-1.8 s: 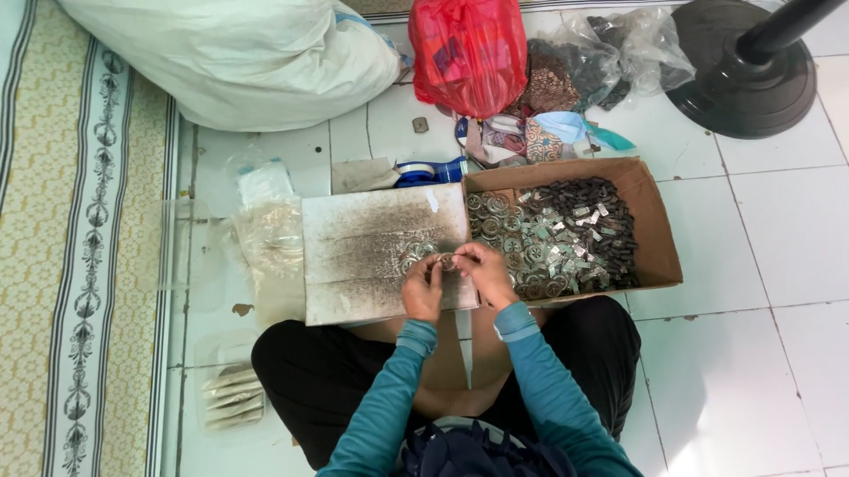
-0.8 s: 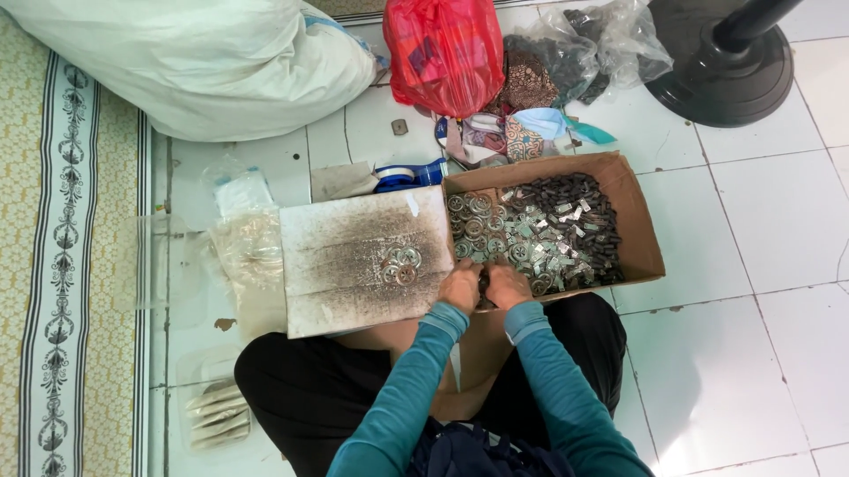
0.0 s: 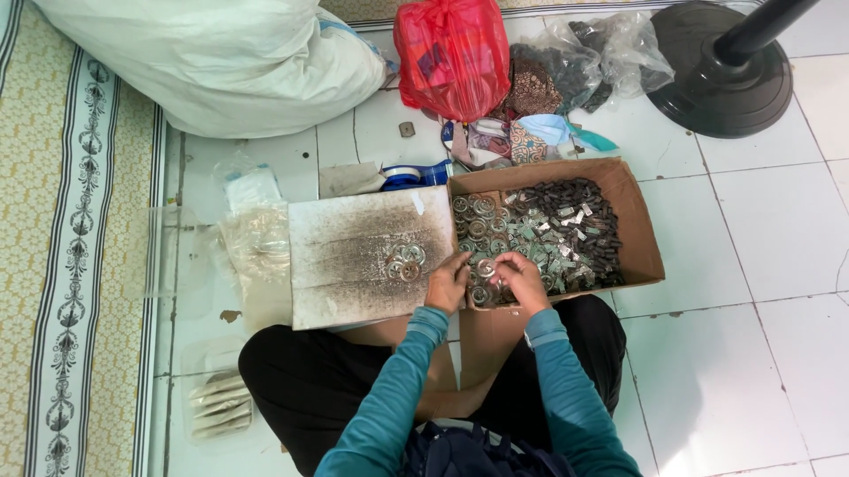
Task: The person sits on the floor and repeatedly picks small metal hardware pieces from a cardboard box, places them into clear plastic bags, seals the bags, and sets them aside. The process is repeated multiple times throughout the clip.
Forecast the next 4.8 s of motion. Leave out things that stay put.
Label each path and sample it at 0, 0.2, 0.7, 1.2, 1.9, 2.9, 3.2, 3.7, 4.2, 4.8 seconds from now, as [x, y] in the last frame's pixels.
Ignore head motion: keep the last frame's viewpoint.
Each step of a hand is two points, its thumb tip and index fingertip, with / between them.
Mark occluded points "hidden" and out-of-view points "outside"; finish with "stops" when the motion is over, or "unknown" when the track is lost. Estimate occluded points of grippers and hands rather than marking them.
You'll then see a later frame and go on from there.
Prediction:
clear plastic bag: hidden hidden hidden hidden hidden [243, 247] [244, 241] [207, 255] [244, 265] [311, 310]
silver metal ring: [487, 268] [479, 271] [479, 271] [486, 271] [456, 273] hidden hidden hidden hidden hidden
left hand: [469, 267]/[471, 252] [478, 271]/[477, 261] [475, 270]/[477, 264] [482, 258]/[487, 262] [451, 261]/[449, 257] [247, 283]/[245, 274] [260, 268]/[239, 258] [204, 257]/[208, 257] [172, 274]/[182, 269] [349, 317]/[330, 286]
right hand: [494, 267]/[492, 262] [488, 269]/[486, 263] [486, 276]/[490, 267] [498, 270]/[504, 269] [460, 272]/[464, 268] [276, 273]/[272, 273] [270, 265]/[266, 265] [246, 269]/[257, 230] [303, 290]/[301, 290] [330, 336]/[334, 338]

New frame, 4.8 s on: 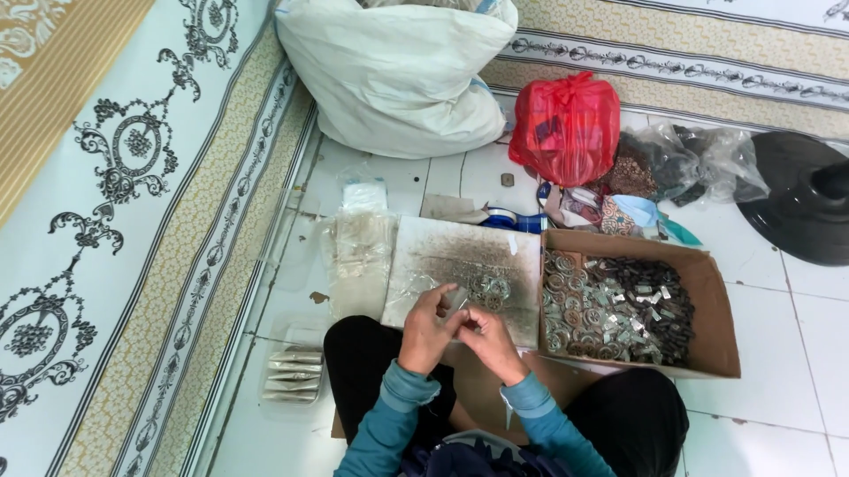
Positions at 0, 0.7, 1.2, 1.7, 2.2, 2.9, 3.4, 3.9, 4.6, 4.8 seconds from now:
clear plastic bag: [438, 299] [468, 299] [464, 288] [462, 291] [462, 290] [459, 298] [457, 289] stops
silver metal ring: hidden hidden [504, 279] [462, 280] hidden hidden hidden hidden hidden hidden
left hand: [465, 315]/[454, 285] [452, 290]/[458, 275] [461, 285]/[467, 290] [453, 273]/[465, 261] [443, 288]/[460, 269] [449, 293]/[465, 279] [443, 285]/[457, 266] [449, 287]/[466, 263] [446, 282]/[460, 259] [444, 287]/[461, 258]
right hand: [441, 328]/[446, 330] [482, 291]/[484, 275] [512, 281]/[515, 274] [469, 282]/[471, 275] [480, 268]/[482, 257] [496, 303]/[498, 295] [486, 277]/[481, 268] [482, 299]/[486, 291] [504, 276]/[503, 266] [496, 285]/[505, 271]

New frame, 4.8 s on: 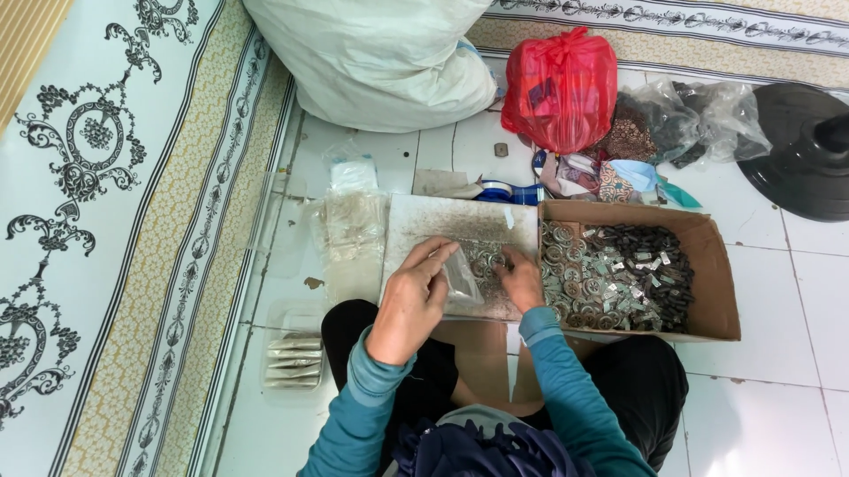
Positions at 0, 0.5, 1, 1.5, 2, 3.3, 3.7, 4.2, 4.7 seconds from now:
clear plastic bag: [460, 276] [472, 278] [473, 270] [473, 277] [476, 268] [489, 265] [478, 271] [478, 274] [485, 268]
left hand: [440, 274]/[457, 243] [463, 275]/[469, 256] [452, 267]/[466, 238] [463, 275]/[473, 260] [462, 266]/[472, 244] [470, 258]/[481, 231] [460, 267]/[470, 244] [468, 271]/[475, 250] [471, 266]/[481, 241]
right hand: [495, 263]/[503, 248] [505, 260]/[513, 253] [494, 263]/[495, 252] [501, 276]/[503, 268] [497, 258]/[498, 250] [497, 247]/[496, 242] [482, 270]/[487, 256] [497, 263]/[502, 255] [496, 251]/[501, 236]

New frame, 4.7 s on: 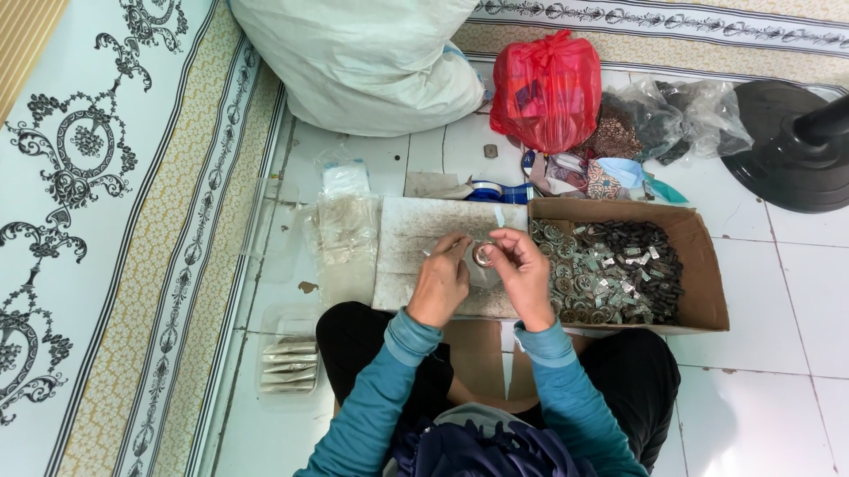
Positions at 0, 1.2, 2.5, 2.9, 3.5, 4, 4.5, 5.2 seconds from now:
clear plastic bag: [478, 265] [465, 262] [467, 259] [468, 261] [458, 255] [452, 251] [444, 250] [452, 252]
silver metal ring: hidden hidden hidden hidden [493, 258] [458, 246] hidden hidden
left hand: [463, 263]/[472, 239] [448, 263]/[453, 237] [455, 257]/[463, 233] [449, 259]/[455, 231] [442, 253]/[444, 227] [446, 246]/[447, 223] [428, 244]/[428, 219] [391, 250]/[388, 229]
right hand: [488, 247]/[491, 233] [507, 265]/[515, 250] [482, 248]/[492, 221] [496, 232]/[500, 215] [489, 256]/[492, 251] [457, 248]/[455, 233] [456, 257]/[476, 216] [452, 259]/[457, 250]

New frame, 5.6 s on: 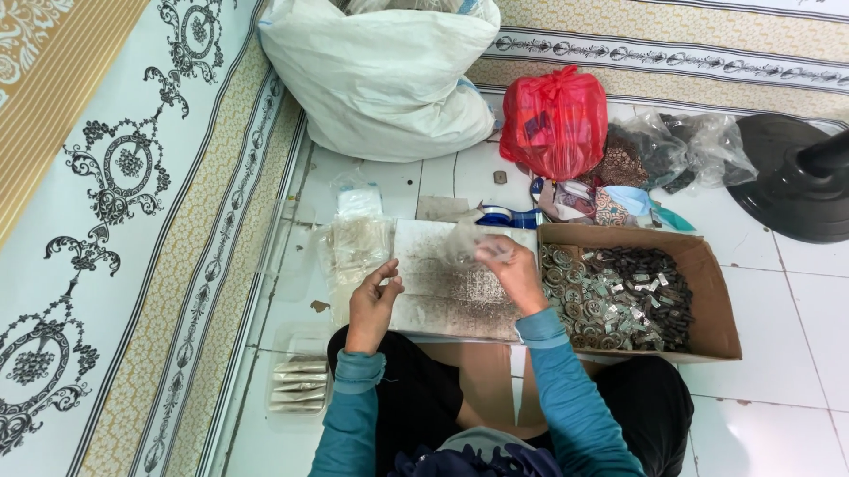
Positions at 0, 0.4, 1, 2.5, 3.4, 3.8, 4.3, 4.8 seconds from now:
clear plastic bag: [471, 258] [463, 314] [464, 321] [468, 303] [464, 296] [465, 297] stops
left hand: [396, 279]/[395, 261] [413, 282]/[417, 267] [470, 310]/[481, 289] [454, 328]/[468, 317] [460, 329]/[467, 321] stops
right hand: [472, 254]/[475, 248] [470, 330]/[467, 324] [474, 342]/[469, 329] [501, 330]/[490, 316] [459, 340]/[462, 337] [476, 341]/[472, 323] [479, 324]/[472, 320] [477, 349]/[477, 349]

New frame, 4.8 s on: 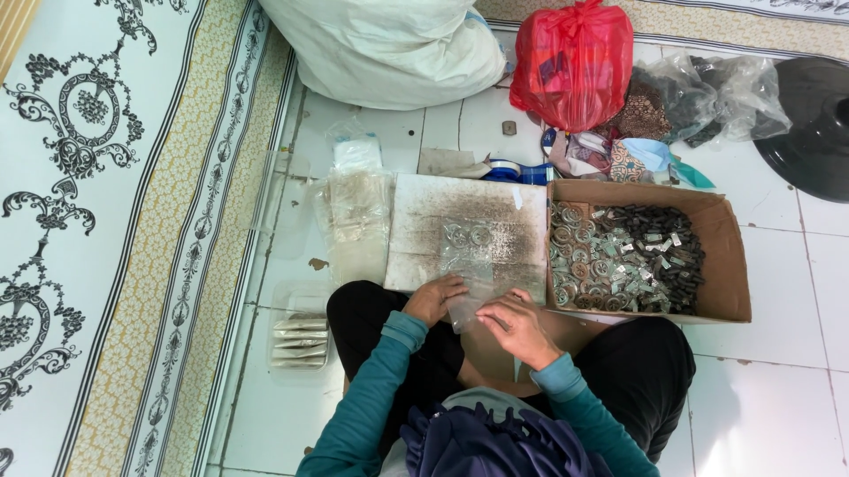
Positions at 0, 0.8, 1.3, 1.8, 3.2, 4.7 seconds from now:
left hand: [463, 298]/[470, 285] [457, 289]/[461, 287] [452, 288]/[455, 257] [454, 297]/[466, 270] [448, 268]/[452, 260] [454, 269]/[462, 264]
right hand: [480, 315]/[479, 316] [485, 289]/[481, 282] [479, 284]/[492, 253] [483, 285]/[471, 256] [485, 268]/[482, 264] [487, 265]/[484, 263]

